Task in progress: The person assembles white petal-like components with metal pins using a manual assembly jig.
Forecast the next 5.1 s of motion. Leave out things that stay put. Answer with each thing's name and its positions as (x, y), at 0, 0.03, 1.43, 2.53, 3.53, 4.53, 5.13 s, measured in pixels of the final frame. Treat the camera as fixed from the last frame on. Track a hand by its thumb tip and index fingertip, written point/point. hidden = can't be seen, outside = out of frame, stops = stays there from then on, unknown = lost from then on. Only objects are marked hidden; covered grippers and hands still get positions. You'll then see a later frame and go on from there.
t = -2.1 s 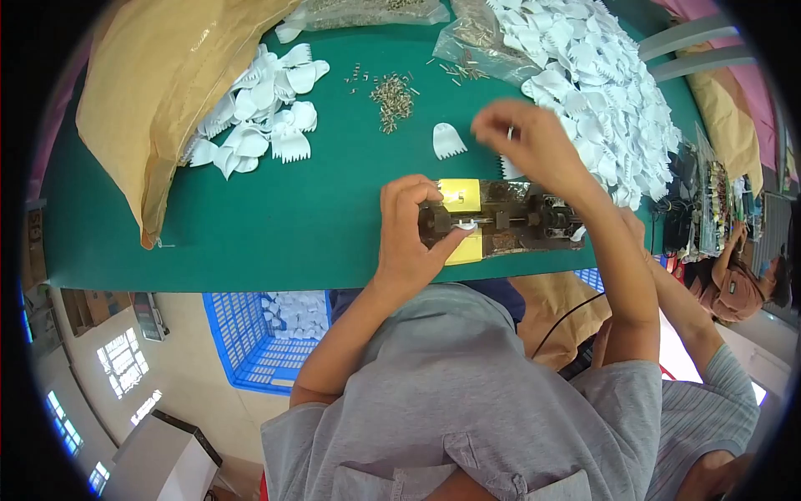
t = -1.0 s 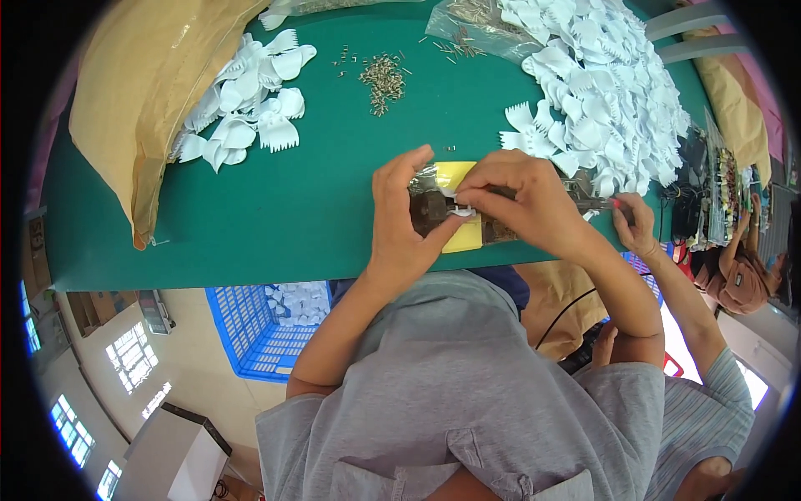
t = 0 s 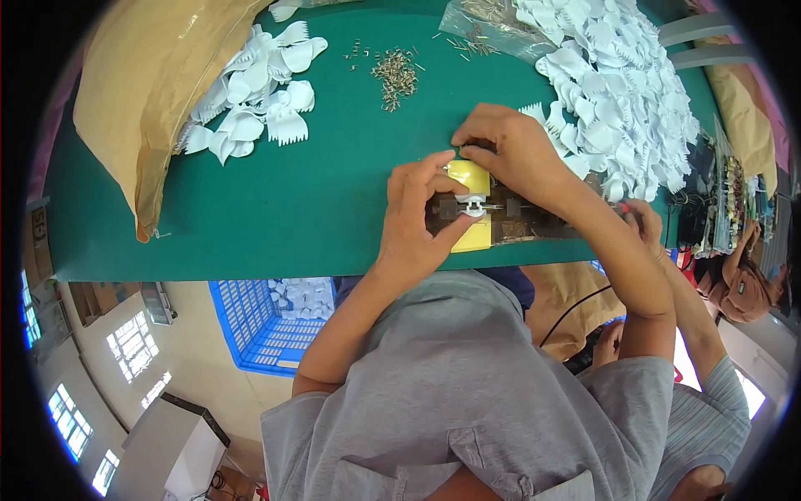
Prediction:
left hand: (471, 219)/(447, 154) (471, 218)/(449, 153) (469, 218)/(443, 149) (469, 217)/(445, 150) (470, 212)/(446, 148) (466, 211)/(465, 195) (466, 208)/(466, 197)
right hand: (466, 150)/(465, 139) (468, 150)/(467, 141) (483, 206)/(480, 200) (482, 205)/(481, 193) (468, 205)/(466, 196) (523, 250)/(518, 238) (612, 222)/(597, 222)

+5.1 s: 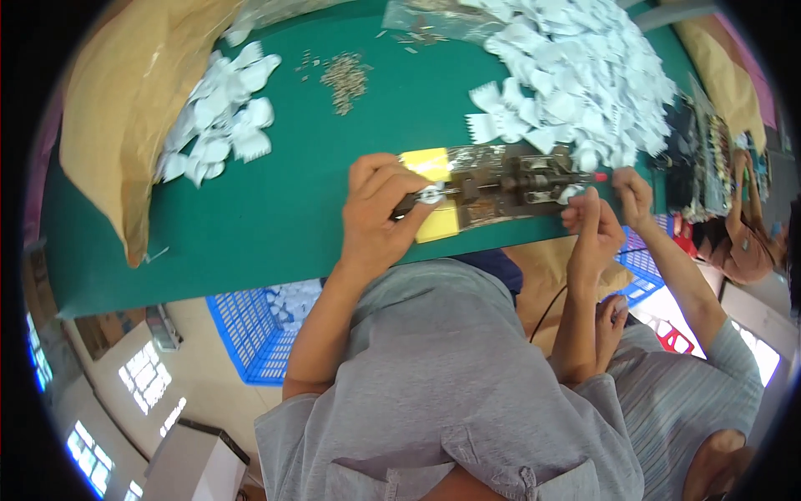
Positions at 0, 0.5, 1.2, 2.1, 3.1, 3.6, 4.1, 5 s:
white toothed plastic clip half: (250, 145) (250, 145) (250, 145) (250, 145) (435, 229) (438, 203) (427, 203) (423, 202)
white toothed plastic clip half: (482, 128) (482, 128) (482, 128) (482, 128) (449, 134) (415, 186) (423, 189) (428, 187)
red-tipped jig lever: (599, 177) (600, 177) (624, 174) (594, 175) stops
left hand: (427, 199)/(423, 189) (431, 200)/(426, 190) (429, 199)/(425, 186) (249, 216)/(218, 188) (429, 252)/(434, 233) (421, 217)/(416, 199) (419, 213)/(413, 149) (420, 214)/(418, 181)
right hand: (585, 191)/(570, 194) (607, 164)/(598, 175) (602, 144)/(603, 168) (610, 163)/(607, 151) (462, 136)/(468, 123) (435, 192)/(419, 172) (453, 216)/(442, 198) (448, 228)/(436, 206)

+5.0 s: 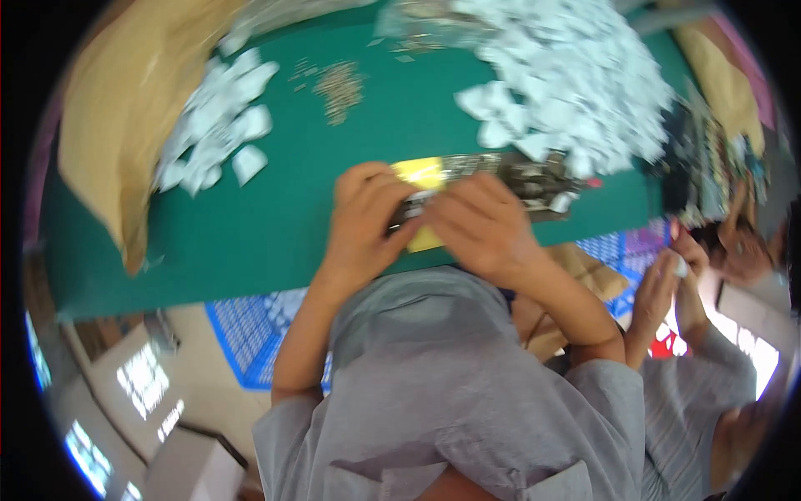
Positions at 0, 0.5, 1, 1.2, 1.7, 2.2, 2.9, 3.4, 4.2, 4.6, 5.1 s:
left hand: (413, 223)/(410, 190) (390, 218)/(398, 192) (419, 223)/(418, 197) (417, 222)/(414, 195) (421, 222)/(413, 197) (419, 220)/(402, 191) (421, 220)/(406, 193) stops
right hand: (440, 237)/(428, 216) (415, 232)/(416, 221) (447, 224)/(439, 191) (438, 217)/(431, 195) (464, 198)/(462, 179) (427, 195)/(422, 187) (427, 197)/(427, 192) (363, 110)/(378, 104) (382, 90)/(385, 96) (439, 194)/(435, 189) (425, 208)/(424, 199)

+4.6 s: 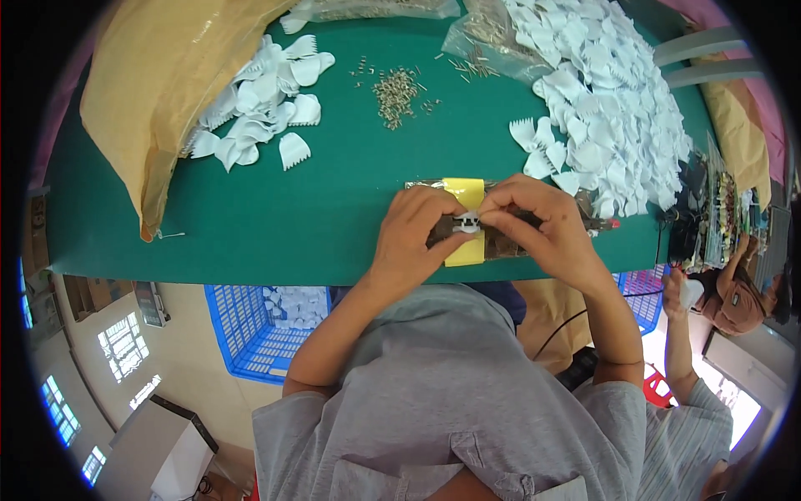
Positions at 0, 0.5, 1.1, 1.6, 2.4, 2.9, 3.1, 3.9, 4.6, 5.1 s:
white toothed plastic clip half: (467, 229) (465, 232) (464, 232) (471, 232) (462, 235) (466, 233) (464, 231) (465, 232) (449, 227) (456, 228)
white toothed plastic clip half: (468, 217) (460, 220) (466, 219) (471, 222) (463, 224) (467, 221) (464, 220) (465, 221) (449, 217) (456, 218)
red-tipped jig lever: (613, 224) (613, 224) (613, 224) (613, 224) (613, 224) (613, 224) (613, 224) (613, 224) (618, 226) (633, 228)
right hand: (491, 219)/(486, 213) (474, 228)/(475, 220) (471, 227)/(482, 191) (544, 168)/(539, 147) (506, 92)/(503, 86) (503, 113)/(501, 109) (508, 208)/(504, 198) (489, 233)/(487, 222) (611, 233)/(613, 221) (686, 202)/(667, 226)

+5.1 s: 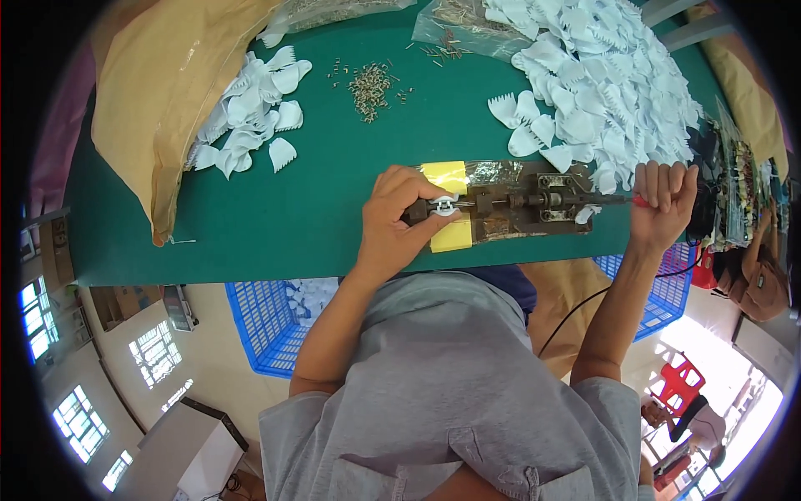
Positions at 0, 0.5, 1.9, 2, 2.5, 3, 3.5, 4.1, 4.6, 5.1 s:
white toothed plastic clip half: (282, 154) (282, 154) (350, 203) (358, 225) (451, 244) (443, 214) (447, 214) (442, 212) (446, 209) (449, 210)
white toothed plastic clip half: (503, 109) (503, 109) (503, 104) (499, 104) (460, 129) (442, 194) (439, 199) (444, 198) stops
red-tipped jig lever: (641, 200) (617, 200) stops
left hand: (449, 213)/(442, 199) (450, 212)/(441, 197) (325, 196)/(318, 183) (340, 221)/(335, 206) (440, 264)/(442, 240) (437, 217)/(430, 185) (437, 218)/(421, 162) (441, 221)/(441, 166) (443, 218)/(439, 167) (448, 222)/(443, 177)
right hand: (695, 167)/(676, 195) (636, 152)/(610, 186) (523, 121)/(507, 115) (521, 119)/(507, 114) (470, 131)/(449, 115) (450, 200)/(452, 194) (455, 209)/(450, 196) (466, 227)/(458, 209) (464, 198)/(462, 190) (431, 93)/(427, 87)

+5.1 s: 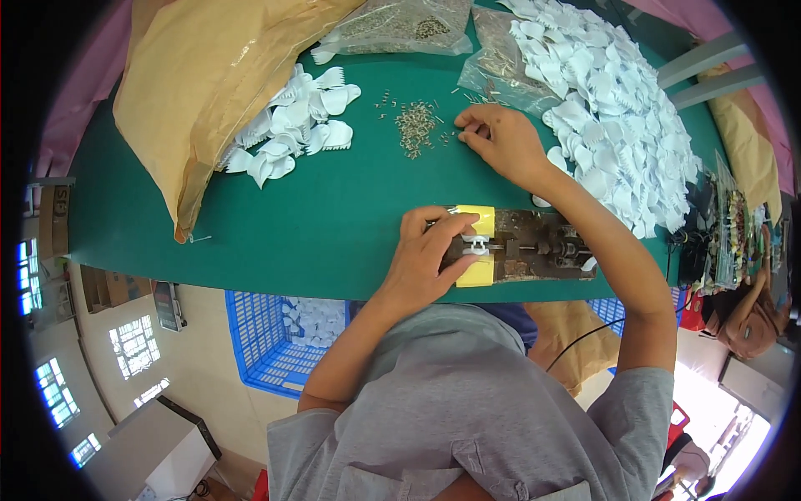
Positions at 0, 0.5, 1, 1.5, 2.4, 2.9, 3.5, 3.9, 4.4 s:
left hand: (470, 260)/(472, 219) (473, 261)/(476, 220) (465, 256)/(469, 215) (471, 260)/(468, 233) stops
right hand: (465, 138)/(461, 131) (482, 150)/(481, 146) (499, 209)/(498, 205) (486, 243)/(484, 240) (478, 246)/(483, 229) (527, 162)/(525, 155) (505, 108)/(509, 107) (519, 179)/(512, 172) (496, 250)/(496, 243)

